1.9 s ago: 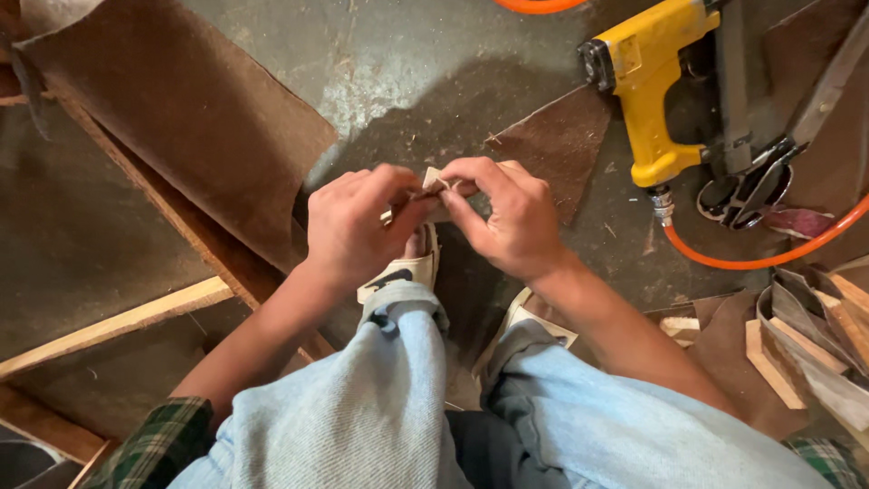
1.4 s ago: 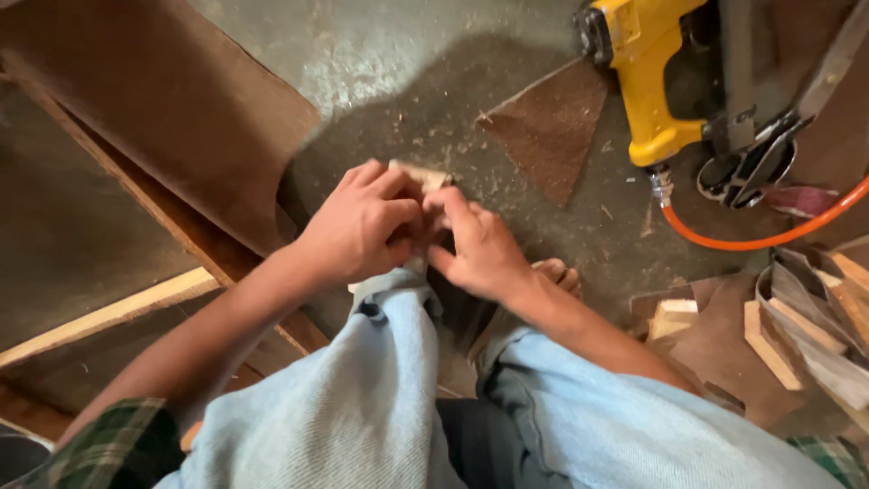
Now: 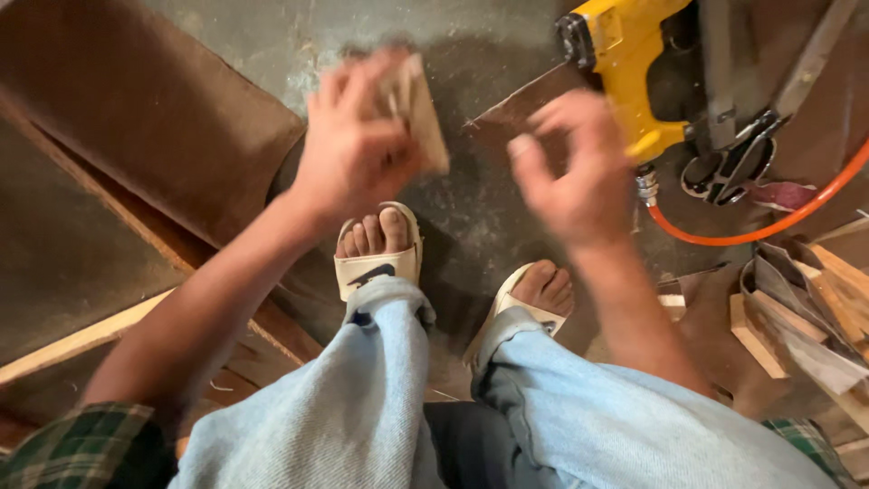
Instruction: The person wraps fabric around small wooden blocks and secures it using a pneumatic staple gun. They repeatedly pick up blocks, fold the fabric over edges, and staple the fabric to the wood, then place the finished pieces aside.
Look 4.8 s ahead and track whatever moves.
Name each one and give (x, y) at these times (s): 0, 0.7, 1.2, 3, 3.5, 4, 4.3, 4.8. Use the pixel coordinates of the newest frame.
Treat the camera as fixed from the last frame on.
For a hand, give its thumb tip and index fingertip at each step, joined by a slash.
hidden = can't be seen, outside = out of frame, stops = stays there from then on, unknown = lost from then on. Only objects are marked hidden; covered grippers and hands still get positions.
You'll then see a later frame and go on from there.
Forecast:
small fabric-wrapped wooden block: (405, 115) (408, 43) (404, 35) (694, 205) hidden hidden hidden hidden
yellow pneumatic staple gun: (638, 68) (522, 96) (506, 88) (601, 102) (601, 102) (601, 102) (601, 102) (600, 89)
small wooden block: (756, 337) (756, 337) (756, 337) (756, 337) (756, 337) (756, 337) (746, 323) (756, 163)
brown fabric rectangle with beige face: hidden hidden hidden hidden hidden hidden (722, 334) (752, 187)
orange air hose: (787, 221) outside outside outside stops
left hand: (415, 162)/(407, 149) (427, 44)/(378, 30) (415, 42)/(383, 31) (455, 198)/(480, 137) unknown
right hand: (515, 135)/(545, 119) (524, 150)/(543, 122) (518, 143)/(527, 102) (800, 290)/(787, 237) outside (720, 404)/(810, 357) (724, 341)/(756, 318) (776, 240)/(806, 182)

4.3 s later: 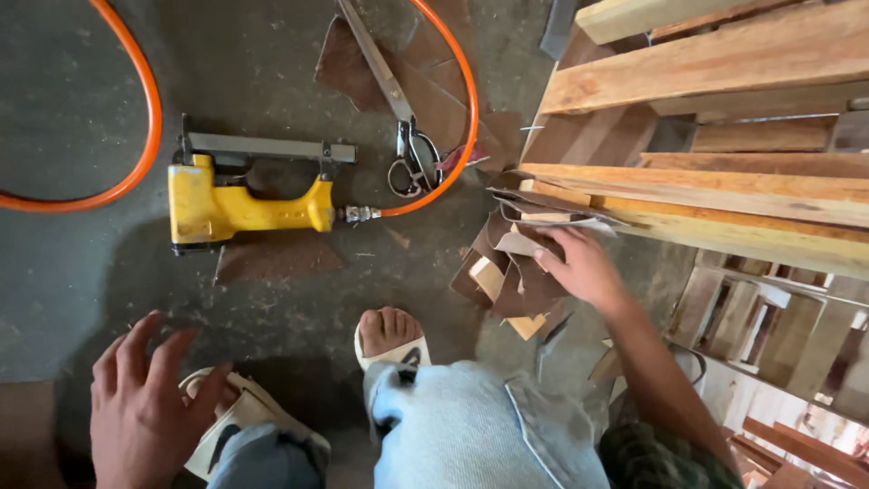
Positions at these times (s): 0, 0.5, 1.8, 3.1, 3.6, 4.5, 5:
yellow pneumatic staple gun: (247, 206) (224, 206) (146, 250) (146, 250) (146, 250) (91, 190) (49, 229)
small wooden block: (535, 240) (395, 164) (62, 243) (85, 251) (105, 249) (109, 210) (73, 238)
brown fabric rectangle with beige face: (532, 258) (407, 179) (40, 226) (73, 245) (74, 232) (66, 201) (29, 219)
orange air hose: (459, 57) (459, 57) (459, 57) (459, 57) (459, 57) outside outside
left hand: (223, 371)/(188, 330) (246, 253)/(166, 207) (86, 299)/outside (113, 312)/(3, 258) (121, 289)/(72, 253) (141, 252)/(110, 219) (99, 263)/(34, 254)
right hand: (536, 262)/(540, 231) (449, 198)/(426, 157) (154, 252)/(44, 199) (74, 166)/(33, 133) (117, 199)/(100, 197) (182, 200)/(169, 166) (145, 241)/(144, 205)

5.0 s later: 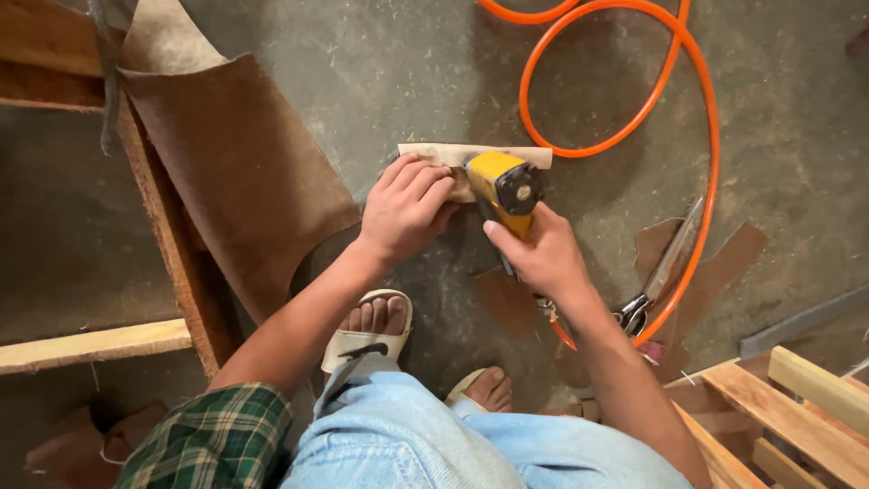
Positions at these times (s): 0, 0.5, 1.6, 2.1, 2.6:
yellow pneumatic staple gun: (505, 194) (587, 246) (569, 254) (561, 230) (492, 240)
small wooden block: (459, 183) (475, 182) (482, 170) (472, 176) (467, 179)
brown fabric rectangle with beige face: (468, 163) (481, 163) (491, 166) (478, 181) (474, 182)
orange air hose: (703, 75) (714, 112) (737, 229) (746, 214) (738, 201)
left hand: (452, 206)/(452, 178) (454, 218)/(465, 182) (471, 195)/(463, 186) (466, 194)/(456, 177) (462, 188)/(453, 174)
right hand: (494, 226)/(503, 206) (560, 274)/(610, 239) (547, 269)/(584, 263) (551, 261)/(564, 242) (500, 272)/(514, 247)

